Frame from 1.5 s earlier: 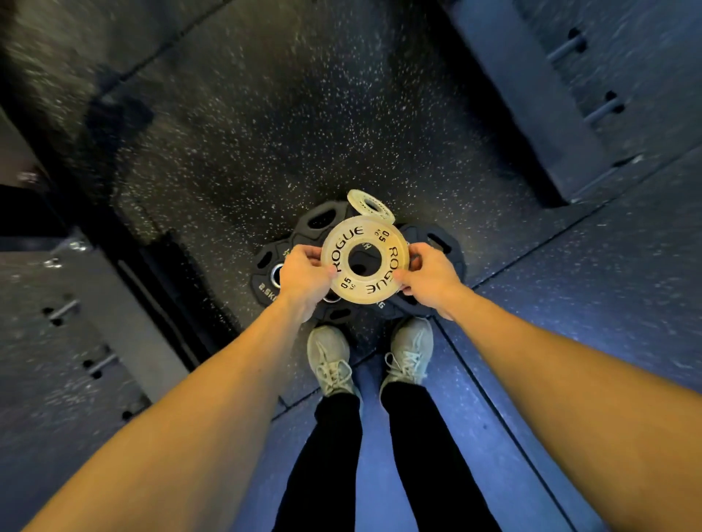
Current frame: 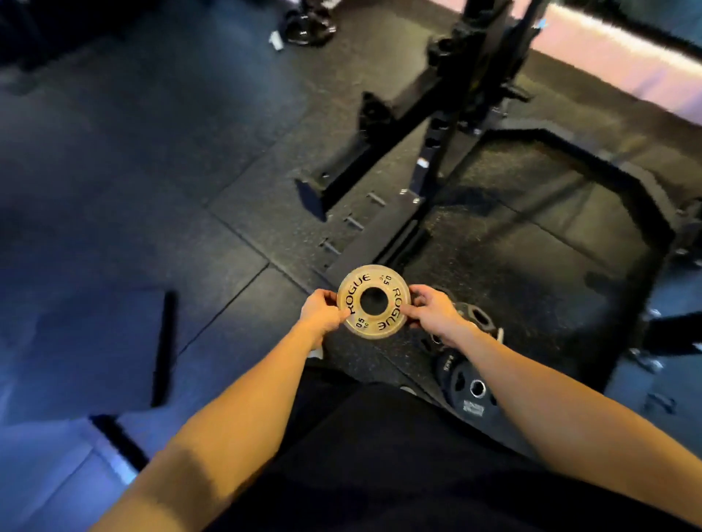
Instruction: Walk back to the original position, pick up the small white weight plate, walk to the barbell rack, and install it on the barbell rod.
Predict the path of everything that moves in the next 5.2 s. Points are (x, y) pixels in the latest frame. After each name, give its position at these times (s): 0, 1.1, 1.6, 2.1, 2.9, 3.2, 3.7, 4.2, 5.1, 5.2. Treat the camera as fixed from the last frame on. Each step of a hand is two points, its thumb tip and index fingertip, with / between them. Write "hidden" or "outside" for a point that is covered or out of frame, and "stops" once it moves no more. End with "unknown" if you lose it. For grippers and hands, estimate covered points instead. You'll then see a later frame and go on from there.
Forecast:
small white Rogue weight plate: (374, 302) (156, 138) (175, 45) outside outside outside outside outside outside outside
left hand: (341, 313)/(330, 304) (131, 143)/(120, 134) (152, 41)/(145, 31) outside outside outside outside outside outside outside
right hand: (392, 307)/(394, 292) (176, 136)/(181, 133) (186, 35)/(196, 39) outside outside outside outside outside outside outside

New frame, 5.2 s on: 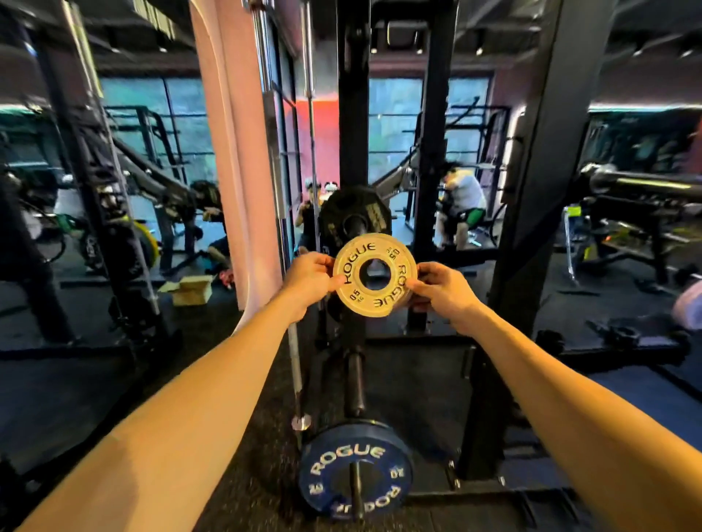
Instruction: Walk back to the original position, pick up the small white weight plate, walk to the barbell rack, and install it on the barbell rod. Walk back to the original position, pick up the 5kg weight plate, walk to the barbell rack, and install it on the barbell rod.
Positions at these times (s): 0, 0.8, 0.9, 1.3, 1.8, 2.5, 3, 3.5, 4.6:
small white Rogue weight plate: (375, 274) outside outside (360, 15) (356, 49) (352, 50) (352, 50) hidden hidden
left hand: (344, 276)/(336, 261) (328, 14)/outside (328, 10)/outside (331, 22)/(325, 6) (333, 57)/(326, 47) (345, 75)/(329, 76) (444, 168)/(436, 170) (589, 413)/(576, 406) outside
right hand: (408, 279)/(408, 271) (407, 21)/(410, 14) (403, 18)/(408, 9) (390, 27)/(393, 23) (380, 60)/(375, 60) (379, 75)/(383, 82) (481, 175)/(488, 174) (677, 465)/(693, 471) outside

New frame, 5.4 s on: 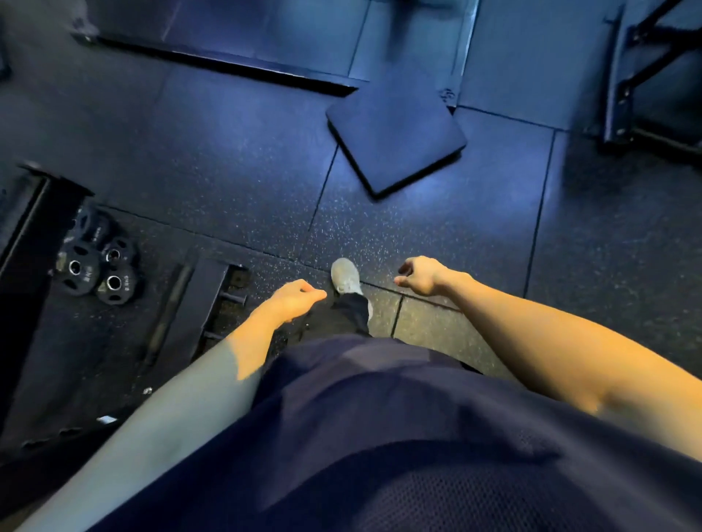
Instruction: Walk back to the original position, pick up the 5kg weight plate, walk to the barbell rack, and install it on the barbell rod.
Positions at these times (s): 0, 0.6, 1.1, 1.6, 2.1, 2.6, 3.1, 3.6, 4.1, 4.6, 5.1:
black 5kg Hammer Strength weight plate: (77, 268) (77, 268) (77, 268) (77, 268) (77, 268) (77, 268) (77, 268) (79, 268) (81, 265) (19, 233) outside
left hand: (324, 290)/(316, 297) (241, 100)/(240, 117) (139, 28)/(143, 45) (45, 54)/(54, 69) outside outside (29, 229)/(42, 228) (89, 275)/(110, 275) (96, 266)/(98, 271) (38, 238)/(39, 246) outside
right hand: (393, 278)/(401, 273) (313, 87)/(322, 91) outside/(208, 4) outside/(84, 8) outside outside outside/(0, 215) (56, 261)/(58, 254) (63, 257)/(67, 257) outside/(7, 223) outside

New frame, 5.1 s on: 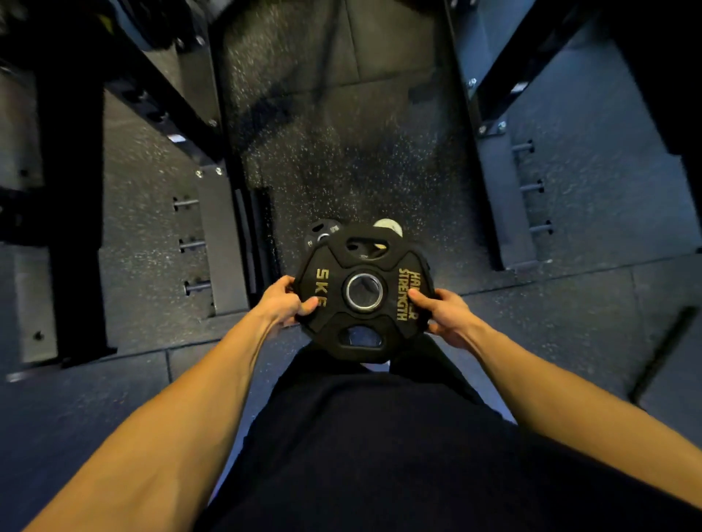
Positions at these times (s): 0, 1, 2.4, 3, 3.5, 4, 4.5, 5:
black 5kg Hammer Strength weight plate: (364, 292) (228, 510) outside outside outside outside outside outside
left hand: (317, 305)/(308, 285) outside outside outside outside outside outside outside
right hand: (407, 292)/(410, 292) (235, 471)/(246, 430) outside outside outside outside outside outside

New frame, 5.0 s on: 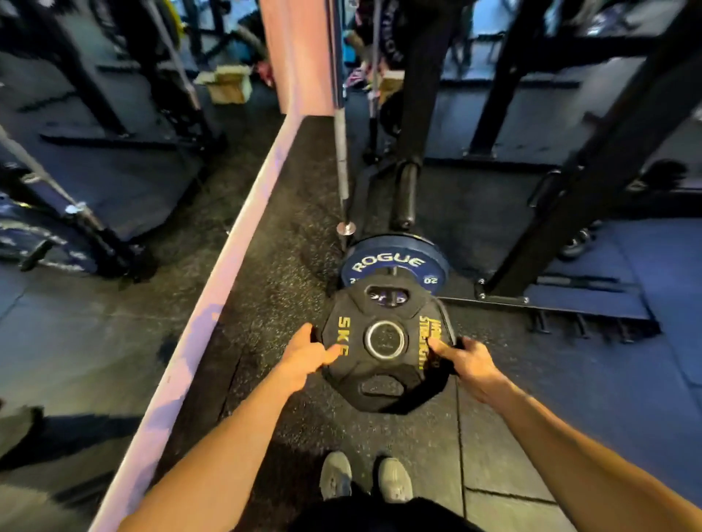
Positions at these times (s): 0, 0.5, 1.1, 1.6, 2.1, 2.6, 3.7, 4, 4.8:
black 5kg Hammer Strength weight plate: (385, 341) (422, 233) (420, 218) (416, 221) (412, 221) (414, 204) (418, 167) (417, 163) (411, 179)
left hand: (339, 347)/(316, 332) (368, 236)/(359, 221) (374, 235)/(366, 219) (373, 250)/(364, 234) (370, 250)/(363, 240) (375, 228)/(367, 218) (384, 189)/(379, 175) (386, 187)/(378, 175) (391, 165)/(381, 140)
right hand: (428, 344)/(430, 344) (475, 238)/(477, 236) (461, 237)/(464, 227) (447, 254)/(451, 244) (442, 257)/(448, 245) (442, 232)/(447, 223) (441, 190)/(444, 182) (441, 186)/(445, 182) (449, 165)/(462, 144)

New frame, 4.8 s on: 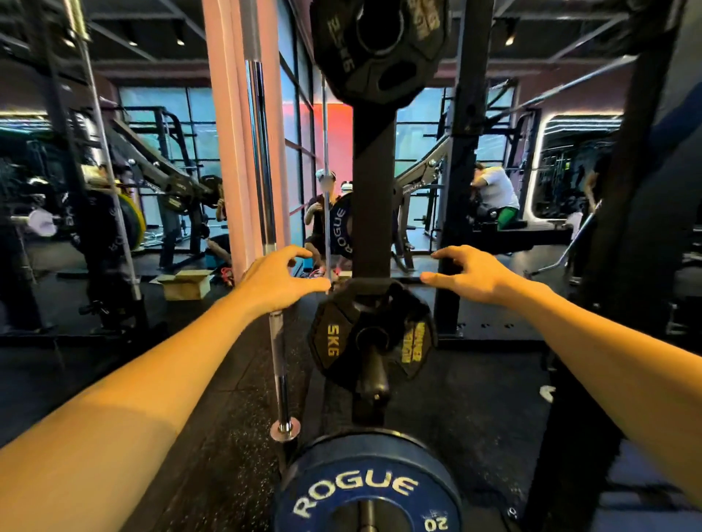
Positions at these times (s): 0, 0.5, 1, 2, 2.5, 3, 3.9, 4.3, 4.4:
left hand: (330, 281)/(313, 252) (389, 188)/(361, 194) outside unknown
right hand: (421, 277)/(431, 256) (469, 148)/(471, 168) outside unknown

